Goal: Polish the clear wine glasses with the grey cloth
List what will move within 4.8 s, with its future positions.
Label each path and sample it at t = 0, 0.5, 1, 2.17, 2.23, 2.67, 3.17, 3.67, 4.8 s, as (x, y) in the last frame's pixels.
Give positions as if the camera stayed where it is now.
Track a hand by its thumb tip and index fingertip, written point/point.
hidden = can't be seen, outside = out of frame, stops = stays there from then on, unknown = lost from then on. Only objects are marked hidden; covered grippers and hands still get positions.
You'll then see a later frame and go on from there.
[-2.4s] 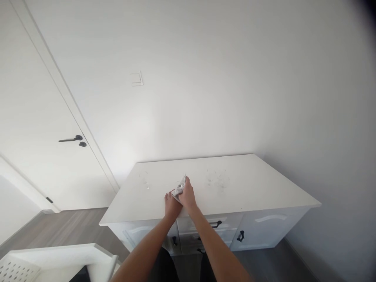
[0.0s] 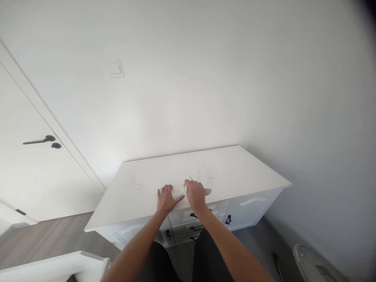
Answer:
grey cloth: (207, 192) (218, 193) (220, 186) (218, 181) (219, 182) (219, 188) (211, 183) (212, 190) (213, 201)
clear wine glass: (190, 185) (225, 178) (222, 173) (214, 170) (216, 170) (216, 174) (210, 175) (210, 178) (205, 177)
right hand: (187, 185)/(183, 184) (218, 181)/(219, 184) (219, 177)/(220, 177) (216, 175)/(215, 173) (217, 175)/(216, 174) (213, 180)/(216, 181) (207, 182)/(210, 182) (208, 187)/(209, 188) (197, 189)/(196, 191)

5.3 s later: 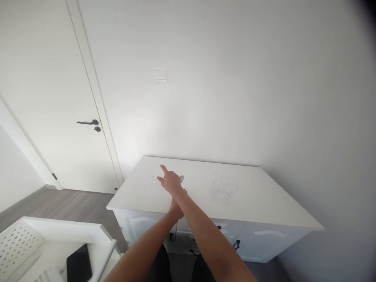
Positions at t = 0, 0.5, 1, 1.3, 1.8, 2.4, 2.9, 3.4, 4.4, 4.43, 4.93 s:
grey cloth: (181, 179) (178, 175) (201, 192) (201, 192) (200, 223) (195, 226) (178, 184) (176, 187) (174, 190) (175, 189) hidden
clear wine glass: (154, 174) (160, 173) (179, 188) (177, 189) (175, 188) (176, 188) (177, 185) (177, 187) (175, 189) (175, 188) hidden
left hand: (189, 201)/(188, 190) (180, 205)/(181, 197) (179, 197)/(177, 186) (178, 196)/(179, 187) (180, 194)/(180, 185) (180, 194)/(180, 185) (179, 194)/(179, 186) (179, 194)/(178, 185) (179, 194)/(178, 187) (179, 194)/(177, 187) (178, 196)/(180, 184)
right hand: (158, 177)/(161, 165) (160, 173)/(161, 175) (179, 190)/(180, 192) (181, 192)/(180, 193) (208, 211)/(203, 209) (199, 216)/(195, 218) (180, 183)/(177, 183) (178, 184)/(176, 185) (179, 194)/(172, 185) stops

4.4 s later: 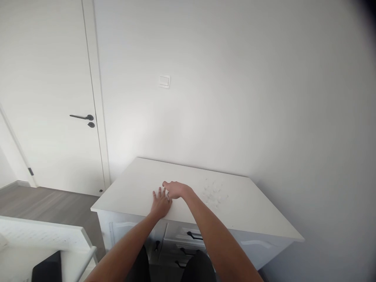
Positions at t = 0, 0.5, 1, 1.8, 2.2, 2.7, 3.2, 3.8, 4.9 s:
right hand: (171, 199)/(164, 190) (169, 198)/(163, 191) (160, 192)/(162, 188) (161, 194)/(161, 190) (163, 190)/(164, 192) (173, 182)/(169, 183) (169, 183)/(167, 182) unknown

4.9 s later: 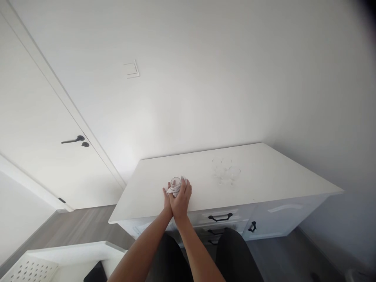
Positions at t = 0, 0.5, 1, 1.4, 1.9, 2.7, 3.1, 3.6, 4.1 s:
grey cloth: (176, 187) (173, 187) (175, 186) (176, 185) (167, 192) (167, 188) (167, 186) (174, 187) (179, 190)
clear wine glass: (175, 185) (174, 187) (175, 185) (175, 183) (169, 192) hidden hidden (175, 187) (179, 185)
right hand: (175, 191)/(182, 179) (172, 192)/(170, 189) (170, 190)/(167, 191) (172, 187)/(174, 182) (171, 199)/(167, 191) (170, 184)/(172, 180) (169, 189)/(171, 187) (169, 184)/(171, 181) (174, 186)/(174, 183)

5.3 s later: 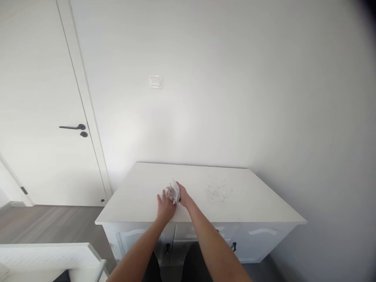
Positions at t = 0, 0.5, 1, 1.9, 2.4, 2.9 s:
grey cloth: (175, 191) (168, 200) (171, 200) (181, 209) (181, 192) (162, 193)
clear wine glass: (172, 193) (167, 194) (171, 194) (176, 199) (176, 197) hidden
right hand: (171, 185)/(170, 191) (167, 200)/(172, 188) (170, 197)/(173, 188) (176, 207)/(178, 209) (179, 185)/(178, 189) (165, 192)/(166, 193)

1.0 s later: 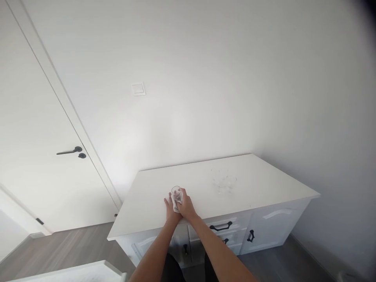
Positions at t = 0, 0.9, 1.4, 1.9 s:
grey cloth: (177, 201) (187, 207) (184, 190) (166, 196)
right hand: (175, 197)/(177, 188) (182, 207)/(184, 208) (181, 184)/(181, 188) (168, 194)/(170, 195)

